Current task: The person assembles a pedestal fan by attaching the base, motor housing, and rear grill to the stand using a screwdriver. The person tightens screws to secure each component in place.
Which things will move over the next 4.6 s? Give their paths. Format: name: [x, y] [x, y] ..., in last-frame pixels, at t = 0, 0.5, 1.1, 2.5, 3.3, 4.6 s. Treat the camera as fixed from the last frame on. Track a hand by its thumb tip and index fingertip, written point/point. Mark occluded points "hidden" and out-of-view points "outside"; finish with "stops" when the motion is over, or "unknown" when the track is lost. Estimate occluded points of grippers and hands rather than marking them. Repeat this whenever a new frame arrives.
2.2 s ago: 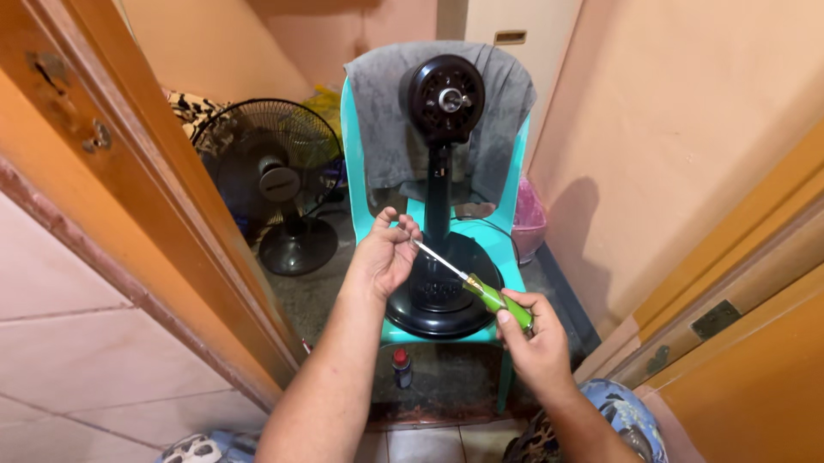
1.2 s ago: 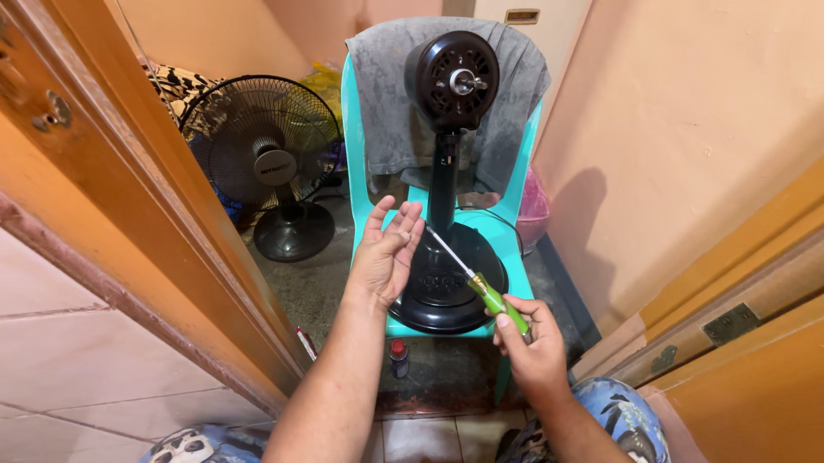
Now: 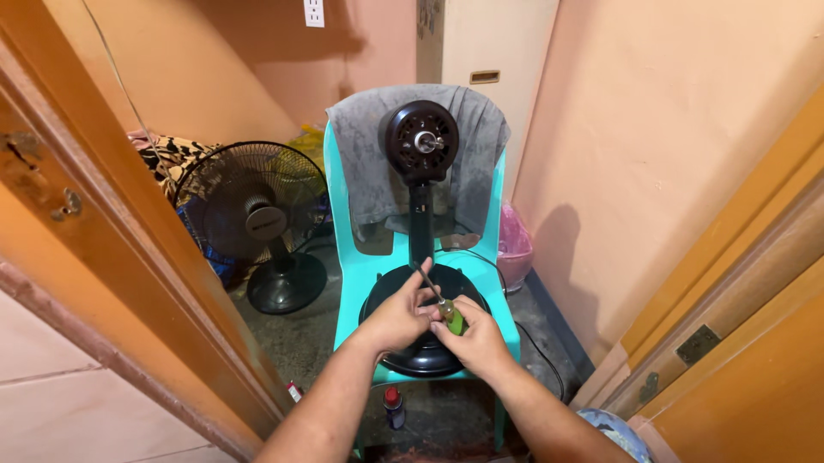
green-handled screwdriver: [445, 309] [480, 290] [466, 295] [450, 302] [446, 199] [424, 168]
small metal screw: hidden hidden hidden [406, 253] [415, 162] hidden
left hand: [433, 316]/[427, 261] [446, 305]/[450, 297] [432, 302]/[434, 302] [396, 245]/[408, 246] [409, 164]/[421, 162] [444, 238]/[411, 213]
right hand: [433, 326]/[434, 319] [456, 301]/[451, 303] [452, 306]/[448, 311] [452, 321]/[459, 295] [469, 241]/[459, 206] [451, 194]/[436, 167]

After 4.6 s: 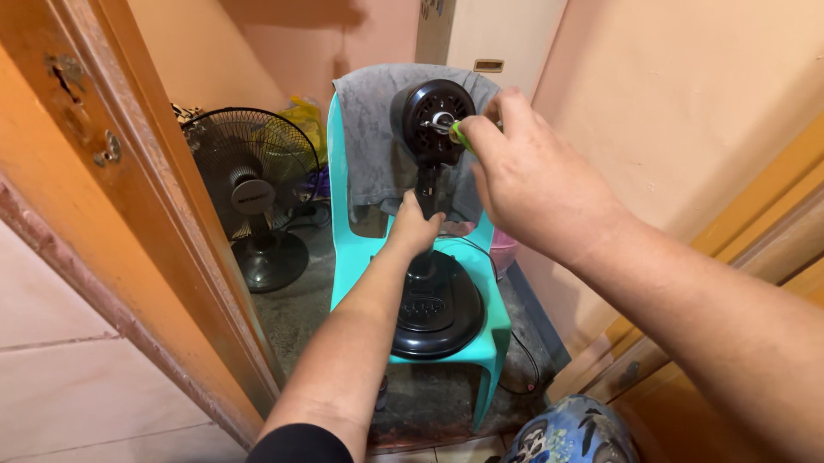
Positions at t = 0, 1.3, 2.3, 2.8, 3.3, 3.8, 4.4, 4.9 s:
green-handled screwdriver: [458, 132] [447, 141] [432, 134] [438, 132] [447, 129] [439, 128] [448, 120] [438, 125]
left hand: [445, 215]/[414, 187] [423, 138]/[415, 74] [415, 127]/[409, 77] [417, 129]/[412, 76] [424, 128]/[414, 74] [425, 128]/[417, 76] stops
right hand: [482, 162]/[470, 133] [455, 168]/[487, 154] [442, 155]/[478, 139] [441, 158]/[479, 119] [458, 140]/[510, 136] [449, 148]/[488, 123] [438, 132]/[490, 120] [443, 145]/[487, 108]

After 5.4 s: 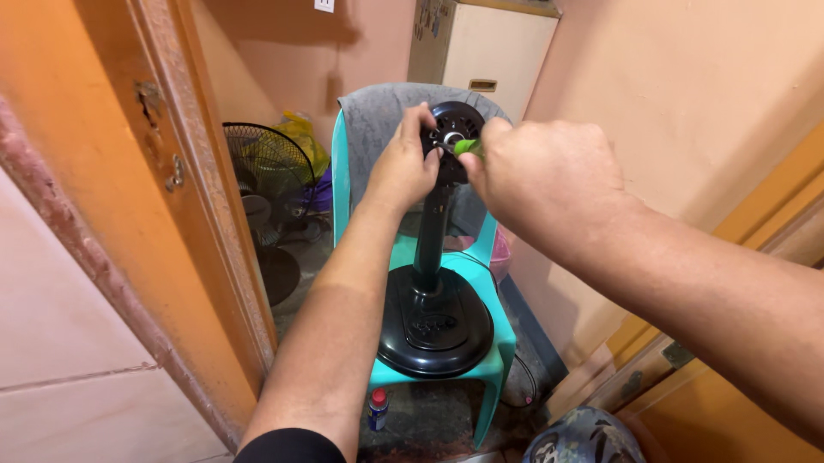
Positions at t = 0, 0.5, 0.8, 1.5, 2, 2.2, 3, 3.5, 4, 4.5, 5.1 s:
green-handled screwdriver: [465, 148] [467, 160] [469, 156] [463, 142] [457, 150] [457, 157] [489, 173] [485, 173] [475, 159] [464, 155] [462, 154]
left hand: [436, 153]/[428, 121] [437, 151]/[436, 139] [437, 153]/[435, 138] [435, 152]/[436, 138] [443, 197]/[434, 103] [440, 198]/[433, 105] stops
right hand: [464, 163]/[509, 164] [475, 193]/[500, 164] [478, 183]/[504, 159] [482, 145]/[501, 118] [479, 159]/[493, 142] [460, 177]/[501, 162] [496, 188]/[540, 182] [496, 196]/[536, 182] [496, 181]/[536, 163] [473, 177]/[520, 145] [466, 174]/[509, 148]

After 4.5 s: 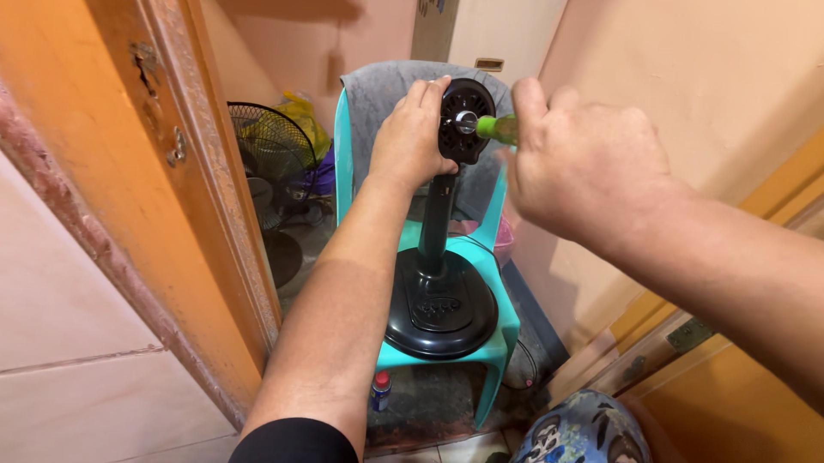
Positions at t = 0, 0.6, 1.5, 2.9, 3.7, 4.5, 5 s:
right hand: [498, 151]/[549, 117] [493, 147]/[537, 120] [509, 150]/[542, 125] [500, 158]/[553, 127] [507, 156]/[557, 120] [492, 152]/[549, 129] [511, 137]/[526, 110]

